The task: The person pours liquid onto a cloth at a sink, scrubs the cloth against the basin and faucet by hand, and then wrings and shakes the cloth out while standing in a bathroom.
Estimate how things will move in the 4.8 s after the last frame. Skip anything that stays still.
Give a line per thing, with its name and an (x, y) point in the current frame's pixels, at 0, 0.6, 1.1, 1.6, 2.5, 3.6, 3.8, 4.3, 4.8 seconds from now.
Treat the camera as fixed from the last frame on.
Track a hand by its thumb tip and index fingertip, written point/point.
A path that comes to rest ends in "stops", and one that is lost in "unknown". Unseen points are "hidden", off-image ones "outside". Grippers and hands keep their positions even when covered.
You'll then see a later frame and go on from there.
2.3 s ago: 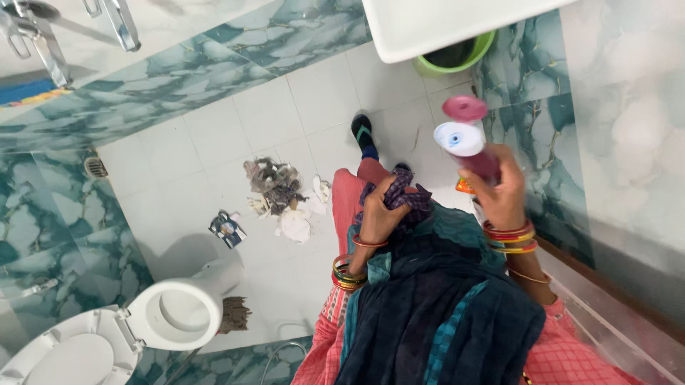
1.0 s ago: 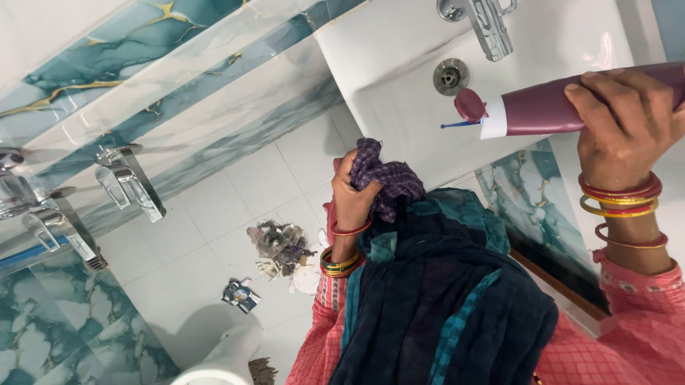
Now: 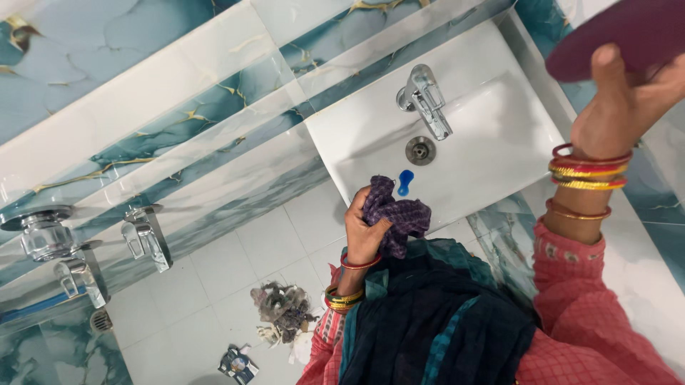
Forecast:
purple checkered cloth: (396, 216) (339, 215) (370, 196) (445, 155) (405, 188) (427, 152) (481, 116) (395, 197) (447, 192)
left hand: (396, 213)/(385, 189) (327, 211)/(310, 200) (364, 201)/(345, 184) (386, 206)/(379, 186) (358, 211)/(352, 198) (349, 196)/(343, 185) (351, 196)/(345, 185) (374, 180)/(370, 167) (350, 188)/(346, 177)

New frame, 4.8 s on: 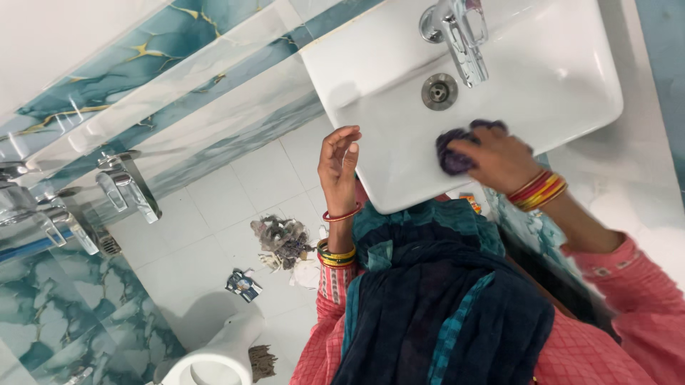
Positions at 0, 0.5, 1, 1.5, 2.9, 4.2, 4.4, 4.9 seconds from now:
purple checkered cloth: (464, 148) (383, 52) (338, 121) (338, 60) (577, 136) (627, 88) (612, 30) outside
left hand: (354, 145)/(350, 131) (316, 148)/(311, 135) (300, 139)/(291, 124) (287, 173)/(278, 160) (390, 184)/(365, 162) (442, 151)/(424, 126) (450, 147)/(432, 126) (452, 146)/(435, 127)
right hand: (471, 174)/(452, 146) (385, 86)/(374, 44) (344, 154)/(312, 130) (332, 87)/(312, 57) (567, 160)/(587, 134) (612, 105)/(651, 65) (587, 48)/outside (560, 2)/outside

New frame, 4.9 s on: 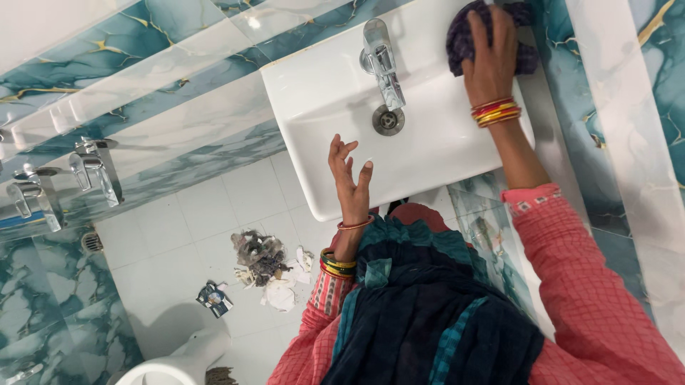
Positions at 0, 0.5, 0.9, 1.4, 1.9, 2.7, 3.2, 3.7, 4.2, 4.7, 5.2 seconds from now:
purple checkered cloth: (482, 37) (469, 8) (459, 13) (392, 99) (331, 76) (404, 124) (460, 116) (361, 167) (381, 140) (387, 126) (411, 124)
chrome faucet lever: (379, 47) (379, 47) (379, 47) (379, 47) (379, 47) (379, 47) (379, 47) (379, 47) (379, 47) (386, 33) (395, 28)
left hand: (370, 163)/(356, 145) (325, 170)/(312, 153) (317, 160)/(304, 145) (303, 160)/(291, 144) (289, 145)/(280, 129) (294, 157)/(285, 142) (301, 156)/(293, 142) (319, 155)/(310, 138) (368, 138)/(374, 127) (375, 120)/(375, 115) (404, 123)/(393, 106)
right hand: (472, 56)/(471, 14) (459, 19)/outside (453, 41)/(455, 5) (383, 104)/(398, 75) (316, 109)/(308, 73) (392, 154)/(395, 122) (458, 137)/(463, 102) (375, 171)/(358, 144) (404, 133)/(403, 110) (383, 58)/(389, 27) (420, 80)/(437, 53)

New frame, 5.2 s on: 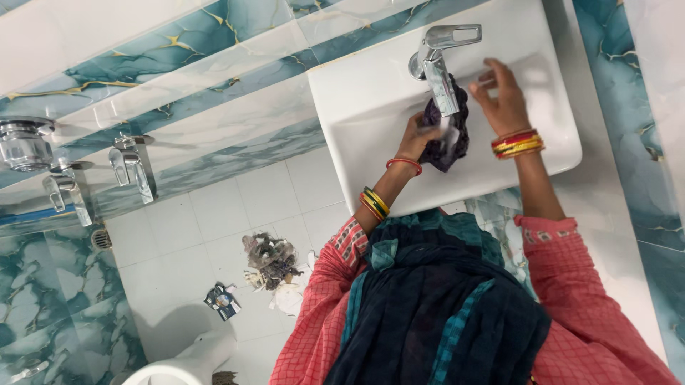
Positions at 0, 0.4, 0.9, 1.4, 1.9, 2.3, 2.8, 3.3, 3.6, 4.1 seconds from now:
purple checkered cloth: (445, 130) (428, 136) (433, 149) (472, 130) (492, 125) (460, 134) (428, 139) (428, 139) (423, 127) (377, 129)
left hand: (440, 129)/(426, 112) (404, 117)/(410, 117) (423, 125)/(421, 120) (427, 137)/(438, 118) (392, 134)/(402, 120) (413, 140)/(410, 120) (412, 131)/(399, 112) (406, 110)/(410, 107) (396, 103)/(408, 106) (264, 129)/(276, 122)
right hand: (465, 87)/(482, 60) (455, 117)/(453, 112) (446, 122)/(445, 118) (524, 105)/(520, 93) (570, 91)/(578, 88) (493, 106)/(500, 103) (444, 123)/(446, 113) (425, 136)/(438, 115) (416, 152)/(429, 130) (484, 118)/(484, 106)

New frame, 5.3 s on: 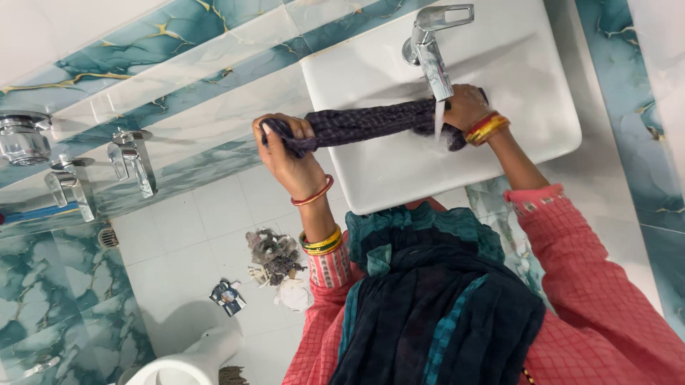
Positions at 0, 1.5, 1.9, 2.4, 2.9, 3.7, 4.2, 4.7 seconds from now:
purple checkered cloth: (369, 123) (448, 114) (459, 151) (466, 141) (475, 143) (422, 127) (357, 125) (402, 135)
chrome faucet lever: (445, 16) (445, 16) (445, 16) (445, 16) (445, 16) (442, 13) (420, 32) (420, 32)
left hand: (276, 123)/(285, 120) (426, 110)/(466, 105) (464, 140)/(476, 146) (476, 130)/(491, 142) (494, 150)/(492, 151) (435, 141)/(434, 142) (374, 129)/(377, 128) (404, 133)/(422, 146)
right hand: (434, 115)/(444, 102) (455, 166)/(455, 151) (499, 127)/(499, 104) (506, 102)/(470, 93) (460, 121)/(469, 112) (445, 36)/outside (436, 62)/(450, 50) (443, 104)/(395, 61)

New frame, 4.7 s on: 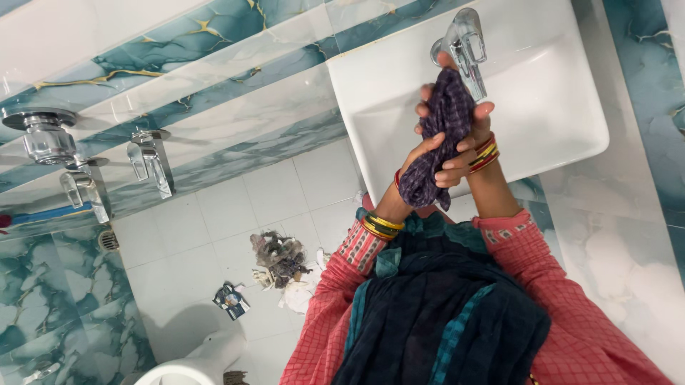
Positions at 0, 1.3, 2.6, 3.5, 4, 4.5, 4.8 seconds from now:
purple checkered cloth: (439, 137) (465, 108) (416, 99) (415, 121) (371, 140) (426, 135) (427, 145)
left hand: (440, 135)/(457, 148) (450, 140)/(478, 139) (418, 118)/(402, 93) (393, 108)/(388, 116) (333, 112)/(342, 130) (350, 109)/(355, 117) (362, 112)/(365, 110)
right hand: (487, 106)/(436, 63) (520, 68)/(431, 22) (408, 101)/(416, 67) (425, 121)/(424, 91) (422, 128)/(420, 132) (442, 145)/(429, 105) (482, 116)/(449, 112)

